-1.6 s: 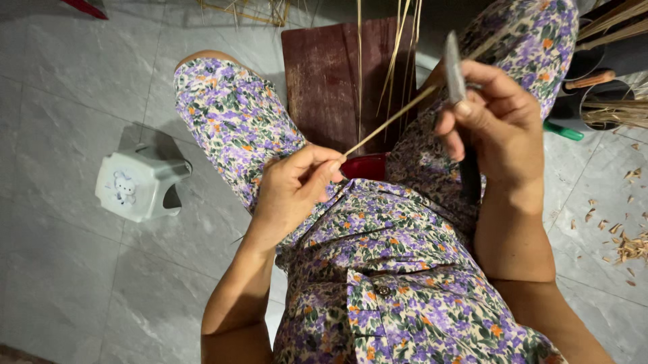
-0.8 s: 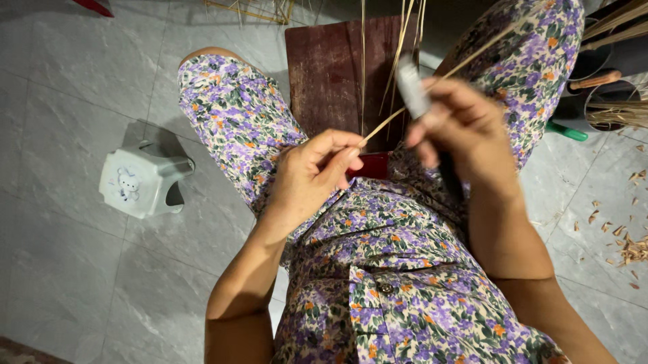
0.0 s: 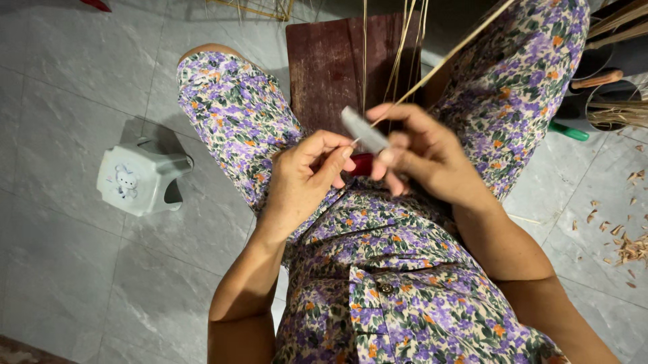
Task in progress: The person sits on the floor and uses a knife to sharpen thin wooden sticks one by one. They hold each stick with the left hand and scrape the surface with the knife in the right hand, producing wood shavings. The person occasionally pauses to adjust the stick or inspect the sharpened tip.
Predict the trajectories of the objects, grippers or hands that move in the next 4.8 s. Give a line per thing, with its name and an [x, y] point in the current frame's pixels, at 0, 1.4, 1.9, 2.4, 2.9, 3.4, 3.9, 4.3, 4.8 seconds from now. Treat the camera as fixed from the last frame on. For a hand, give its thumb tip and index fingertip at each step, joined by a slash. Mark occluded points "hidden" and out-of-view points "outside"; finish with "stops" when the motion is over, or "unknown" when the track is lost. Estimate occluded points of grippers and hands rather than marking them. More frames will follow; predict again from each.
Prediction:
black-handled knife: [388, 155] [425, 140] [440, 117] [442, 109] [467, 123] [413, 110] [411, 67] [414, 37] [407, 53]
thin wooden stick: [430, 74] [392, 78] [408, 79] [404, 83] [374, 77] [389, 71] [399, 2] outside outside
left hand: [347, 150]/[351, 146] [332, 155]/[337, 150] [314, 165]/[317, 163] [311, 171]/[314, 170] [297, 170]/[302, 165] [310, 165]/[315, 152] [369, 48]/[364, 43] [368, 28]/[373, 32] [355, 65]/[355, 71]
right hand: [386, 151]/[374, 116] [422, 128]/[416, 83] [439, 103]/[438, 59] [445, 91]/[451, 47] [469, 101]/[469, 60] [406, 96]/[391, 64] [400, 57]/[381, 19] [402, 25]/outside [396, 45]/[377, 26]

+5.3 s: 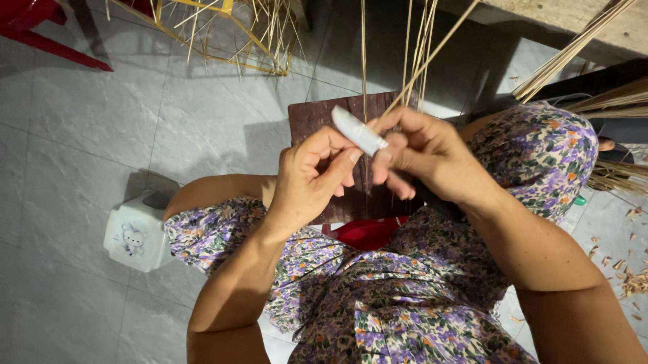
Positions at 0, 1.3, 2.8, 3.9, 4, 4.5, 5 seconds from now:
black-handled knife: [390, 157] [393, 160] [411, 138] [395, 153] [395, 153] [396, 150] [399, 147]
thin wooden stick: [398, 99] [412, 101] [396, 91] [398, 99] [398, 99] [403, 100] [408, 100]
left hand: [356, 154]/[355, 152] [364, 157]/[363, 153] [360, 144]/[359, 144] [362, 142]/[368, 135] [360, 142]/[367, 136] [361, 143]/[372, 141] [364, 143]/[371, 148]
right hand: [386, 147]/[370, 131] [386, 156]/[376, 147] [409, 132]/[394, 99] [389, 148]/[376, 124] [389, 148]/[378, 126] [393, 145]/[381, 128] [396, 142]/[390, 124]

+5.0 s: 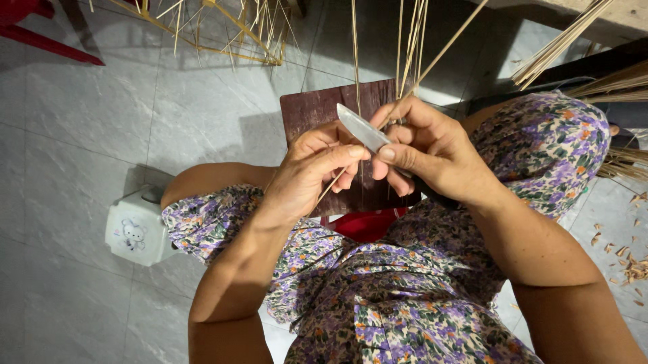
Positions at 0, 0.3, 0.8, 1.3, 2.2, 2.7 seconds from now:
black-handled knife: [392, 152] [405, 138] [452, 102] [399, 141] [413, 131] [460, 100]
thin wooden stick: [401, 102] [407, 102] [425, 104] [404, 98] [417, 100] [437, 100]
left hand: [356, 147]/[364, 152] [357, 149]/[362, 159] [355, 155]/[360, 165] [355, 144]/[365, 155] [359, 149]/[361, 166] [356, 156]/[356, 173]
right hand: [389, 147]/[383, 127] [399, 135]/[386, 121] [449, 95]/[442, 90] [393, 139]/[382, 129] [414, 127]/[403, 117] [460, 91]/[452, 86]

